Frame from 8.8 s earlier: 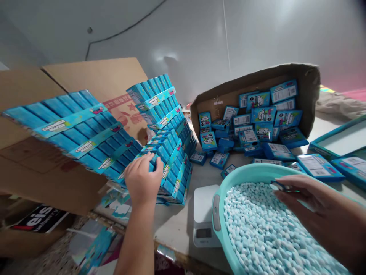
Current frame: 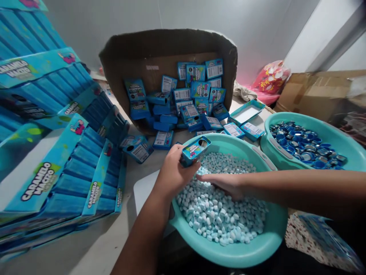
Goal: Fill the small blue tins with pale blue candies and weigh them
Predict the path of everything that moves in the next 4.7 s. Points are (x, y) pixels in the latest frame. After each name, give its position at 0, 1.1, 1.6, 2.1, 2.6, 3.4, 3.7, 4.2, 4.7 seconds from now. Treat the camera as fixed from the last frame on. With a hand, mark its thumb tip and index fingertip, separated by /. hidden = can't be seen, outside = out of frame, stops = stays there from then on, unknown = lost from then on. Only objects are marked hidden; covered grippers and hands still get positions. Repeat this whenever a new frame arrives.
small blue candy tin: (195, 150) (198, 153) (198, 155) (187, 149) (191, 152) (201, 162) stops
handful of pale blue candies: hidden hidden hidden (212, 176) (225, 163) (218, 131) (220, 134) (218, 137) (216, 141)
left hand: (197, 162)/(195, 156) (194, 163)/(198, 149) (193, 165)/(197, 147) (193, 158)/(186, 143) (194, 161)/(188, 147) (198, 172)/(199, 158) (199, 172)/(200, 158) (199, 173)/(199, 161) (200, 174)/(198, 160)
right hand: (196, 175)/(195, 190) (201, 171)/(201, 166) (195, 167)/(186, 177) (207, 161)/(199, 168) (220, 147)/(215, 150) (220, 114)/(214, 116) (221, 118)/(216, 119) (218, 118)/(214, 122) (219, 119)/(213, 123)

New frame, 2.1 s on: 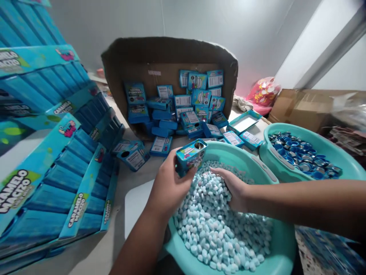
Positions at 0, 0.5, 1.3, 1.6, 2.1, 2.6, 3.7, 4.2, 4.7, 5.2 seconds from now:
small blue candy tin: (190, 157) (194, 160) (205, 171) (204, 171) (204, 171) (203, 173) (203, 173) (202, 172) (202, 171) (200, 168)
handful of pale blue candies: (214, 186) (230, 173) (224, 138) (225, 141) (223, 145) (221, 148) (221, 148) (220, 150) (226, 149) hidden
left hand: (196, 166)/(190, 150) (197, 170)/(191, 154) (202, 182)/(202, 166) (203, 182)/(204, 167) (203, 183)/(202, 170) (203, 185)/(201, 169) (203, 185)/(202, 171) (202, 183)/(201, 168) (202, 182)/(201, 166) (203, 179)/(195, 160)
right hand: (209, 170)/(201, 177) (225, 155)/(220, 159) (225, 122)/(221, 123) (226, 125)/(222, 127) (224, 126)/(220, 129) (225, 126)/(219, 131) (227, 126)/(225, 138) (232, 123)/(224, 146) (236, 122)/(212, 150) (218, 139)/(193, 162)

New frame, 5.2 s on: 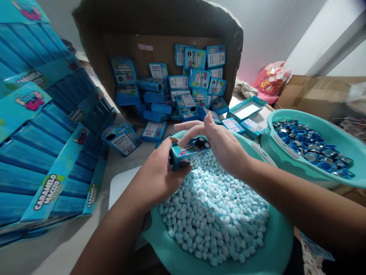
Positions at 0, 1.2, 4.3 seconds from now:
small blue candy tin: (189, 153) (179, 143) (113, 186)
left hand: (192, 164)/(185, 144) (188, 155)/(175, 137) (84, 161)/(87, 158)
right hand: (205, 109)/(176, 141) (204, 122)/(198, 117) (189, 197)/(187, 201)

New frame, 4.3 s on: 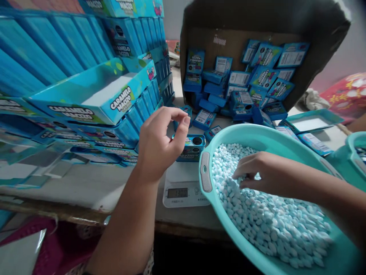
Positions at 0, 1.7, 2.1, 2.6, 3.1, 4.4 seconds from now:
small blue candy tin: (191, 147) (191, 147) (191, 147) (191, 147) (191, 146) (251, 150)
left hand: (189, 120)/(190, 119) (189, 132)/(194, 132) (192, 128)/(192, 133) (192, 126)/(192, 132) (195, 126)/(193, 127) (262, 151)/(251, 131)

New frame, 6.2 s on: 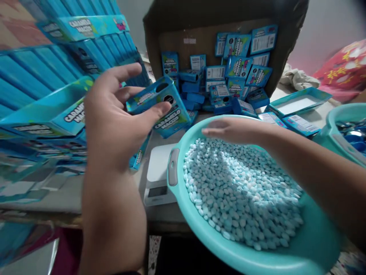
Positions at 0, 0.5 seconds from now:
small blue candy tin: (160, 106) (157, 151)
left hand: (174, 107)/(153, 78) (164, 155)/(168, 132)
right hand: (201, 133)/(205, 135) (211, 177)/(204, 158)

